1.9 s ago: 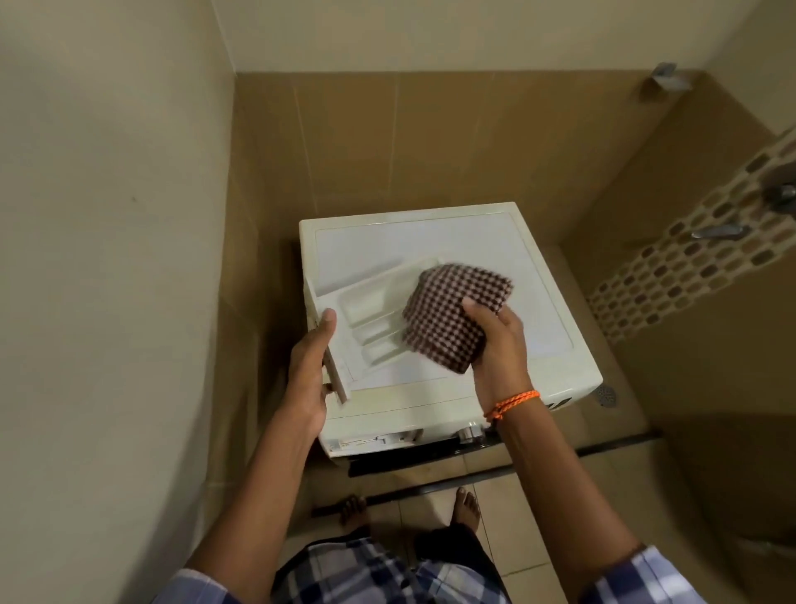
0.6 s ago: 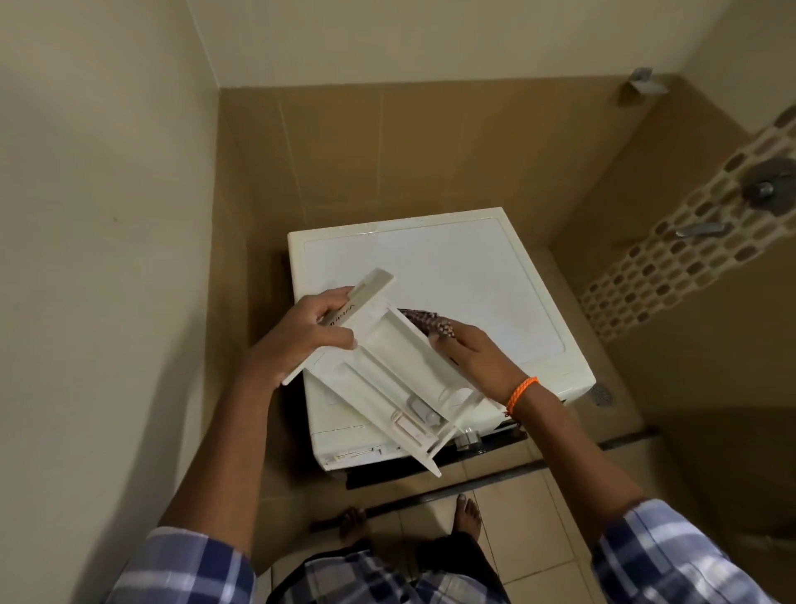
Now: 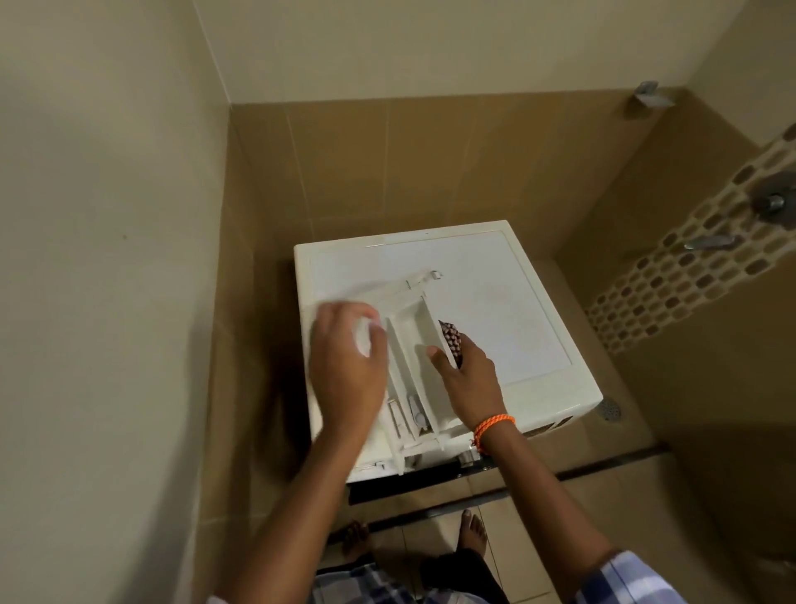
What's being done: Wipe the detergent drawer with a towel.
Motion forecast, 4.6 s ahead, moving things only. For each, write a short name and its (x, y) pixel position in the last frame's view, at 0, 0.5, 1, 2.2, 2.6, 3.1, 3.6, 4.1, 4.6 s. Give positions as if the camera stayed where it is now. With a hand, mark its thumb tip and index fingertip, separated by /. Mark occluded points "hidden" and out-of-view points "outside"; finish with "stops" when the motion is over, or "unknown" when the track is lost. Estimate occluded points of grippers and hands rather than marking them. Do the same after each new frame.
white plastic detergent drawer: (408, 364) (397, 351) (404, 369) (377, 373) (351, 365) (356, 364) (377, 366) (357, 356) (368, 364)
red and white checkered towel: (451, 340) (409, 347) (404, 338) (396, 364) (385, 411) (397, 378) (405, 346) (408, 369) (465, 300)
left hand: (378, 322)/(374, 312) (384, 338)/(407, 333) (389, 364)/(406, 350) (352, 364)/(373, 357) (319, 357)/(347, 350) (323, 358)/(345, 352) (337, 362)/(360, 359) (321, 348)/(339, 344) (329, 345)/(349, 349)
right hand: (429, 344)/(437, 328) (405, 376)/(416, 331) (419, 366)/(405, 324) (415, 395)/(388, 348) (421, 443)/(380, 399) (427, 410)/(394, 366) (429, 375)/(401, 330) (427, 384)/(400, 347) (477, 308)/(467, 288)

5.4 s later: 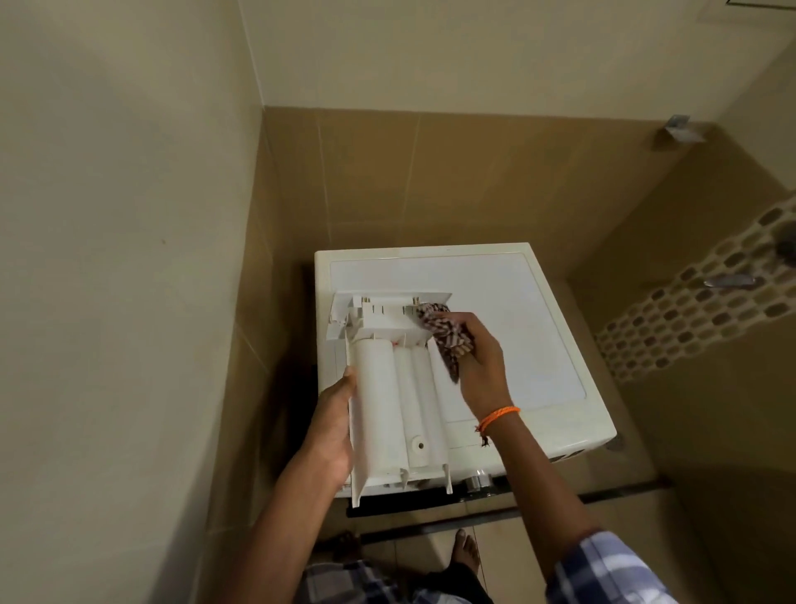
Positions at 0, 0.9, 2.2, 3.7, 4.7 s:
white plastic detergent drawer: (396, 386) (356, 362) (416, 349) (421, 365) (394, 354)
red and white checkered towel: (446, 335) (439, 412) (485, 331) (425, 330) (415, 374)
left hand: (356, 364)/(379, 374) (319, 353)/(346, 350) (388, 360)/(401, 359) (397, 317)/(445, 339) (361, 309)/(414, 329)
right hand: (457, 345)/(440, 322) (455, 422)/(430, 394) (456, 354)/(466, 332) (438, 366)/(433, 311) (417, 407)/(409, 400)

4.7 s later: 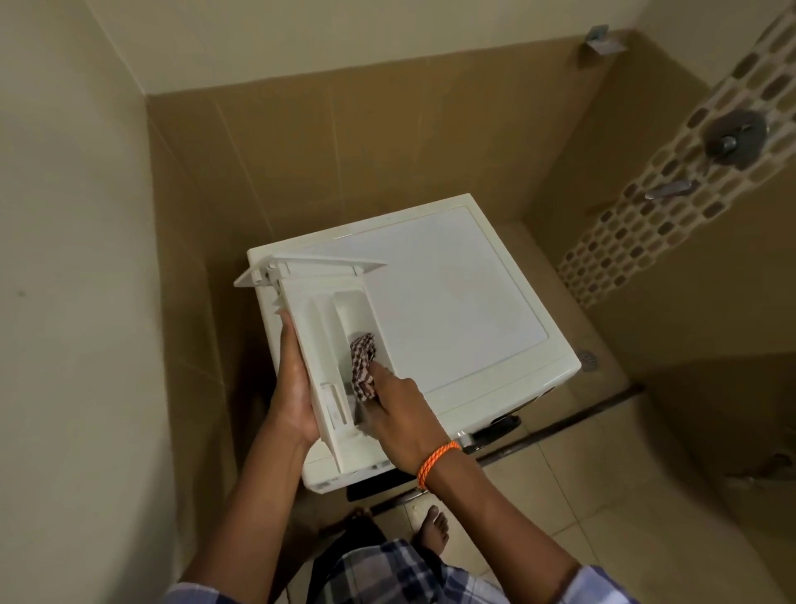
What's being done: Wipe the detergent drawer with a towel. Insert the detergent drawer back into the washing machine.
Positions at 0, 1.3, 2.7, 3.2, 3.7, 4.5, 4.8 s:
white plastic detergent drawer: (338, 349) (341, 368) (327, 359) (345, 399) (372, 382) (382, 392) (425, 487)
red and white checkered towel: (363, 365) (361, 371) (387, 340) (401, 328) (465, 363) (518, 480) (521, 524)
left hand: (289, 312)/(356, 317) (294, 329)/(348, 333) (283, 313)/(327, 317) unknown
right hand: (371, 399)/(363, 393) (376, 378)/(355, 360) (404, 324)/(396, 313) (353, 321)/(373, 293) (435, 317)/(454, 327) (498, 400)/(511, 430) (481, 458)/(477, 423)

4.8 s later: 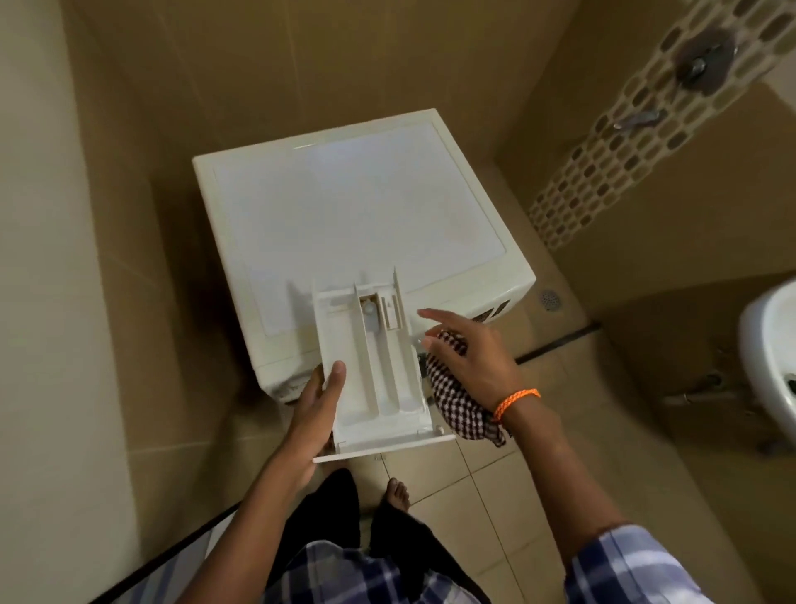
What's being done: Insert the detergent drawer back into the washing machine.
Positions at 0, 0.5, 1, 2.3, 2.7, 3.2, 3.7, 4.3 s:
white plastic detergent drawer: (373, 371) (373, 464) (346, 472) (335, 460) (333, 461) (330, 453) (326, 447) (327, 437)
red and white checkered towel: (460, 392) (425, 465) (438, 446) (428, 441) (418, 438) (424, 436) (413, 428) (413, 411)
left hand: (344, 358)/(339, 351) (340, 434)/(330, 430) (323, 455)/(314, 455) (318, 446)/(319, 446) (316, 447)/(314, 448) (318, 440)/(320, 446) (310, 431)/(314, 436) (310, 420)/(307, 426)
right hand: (425, 335)/(424, 306) (399, 424)/(390, 394) (376, 434)/(367, 404) (360, 423)/(363, 408) (357, 421)/(358, 411) (358, 422)/(359, 411) (354, 415)/(356, 406) (362, 401)/(359, 399)

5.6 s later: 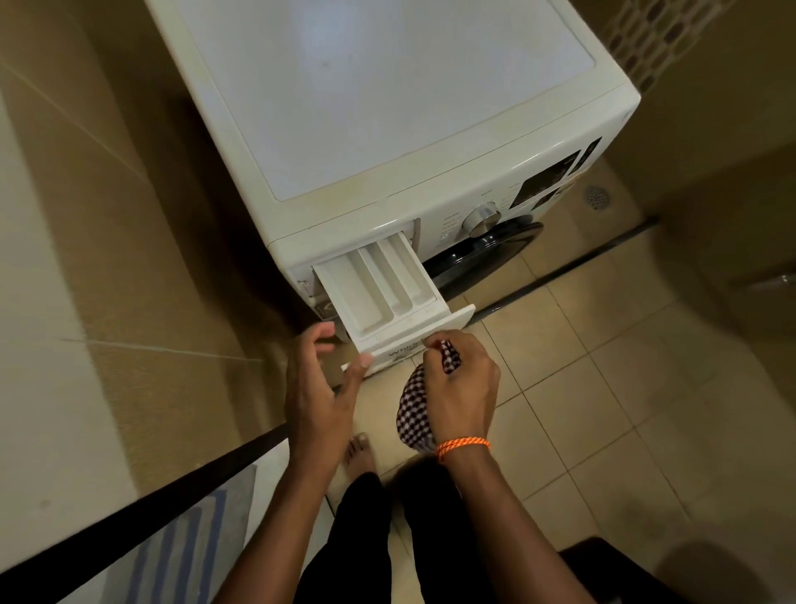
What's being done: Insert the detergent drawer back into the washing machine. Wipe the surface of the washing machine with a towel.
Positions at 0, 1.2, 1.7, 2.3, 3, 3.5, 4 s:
white plastic detergent drawer: (388, 303) (348, 266) stops
red and white checkered towel: (420, 401) (382, 340) (402, 217) (454, 195) (385, 242) (433, 215) (408, 273)
left hand: (368, 351)/(333, 324) (318, 268)/(267, 235) (263, 272)/(258, 246) (300, 299)/(304, 290) (306, 316)/(319, 308) (304, 327)/(315, 315) (343, 309)/(346, 291)
right hand: (435, 346)/(426, 339) (397, 343)/(407, 319) (374, 245)/(428, 186) (422, 221)/(486, 191) (349, 246)/(408, 244) (399, 211)/(474, 215) (430, 281)/(416, 267)

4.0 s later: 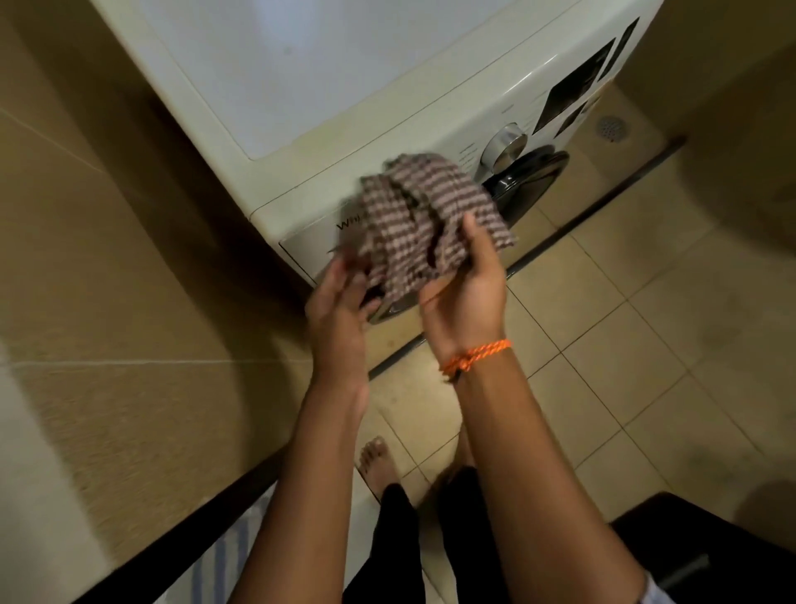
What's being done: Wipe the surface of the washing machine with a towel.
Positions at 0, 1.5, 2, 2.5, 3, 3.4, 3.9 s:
white plastic detergent drawer: (333, 237) (423, 263) (412, 267) (386, 236) (364, 213) (381, 133) (381, 133)
red and white checkered towel: (427, 224) (498, 338) (486, 345) (443, 285) (422, 243) outside (429, 70)
left hand: (355, 283)/(355, 263) (437, 340)/(435, 328) (415, 343)/(420, 335) (379, 289)/(384, 282) (338, 245)/(351, 256) (256, 149)/(243, 135) (214, 160)/(206, 141)
right hand: (456, 229)/(435, 217) (488, 325)/(477, 321) (473, 331)/(455, 335) (434, 281)/(430, 270) (428, 230)/(432, 219) outside (367, 126)/(375, 53)

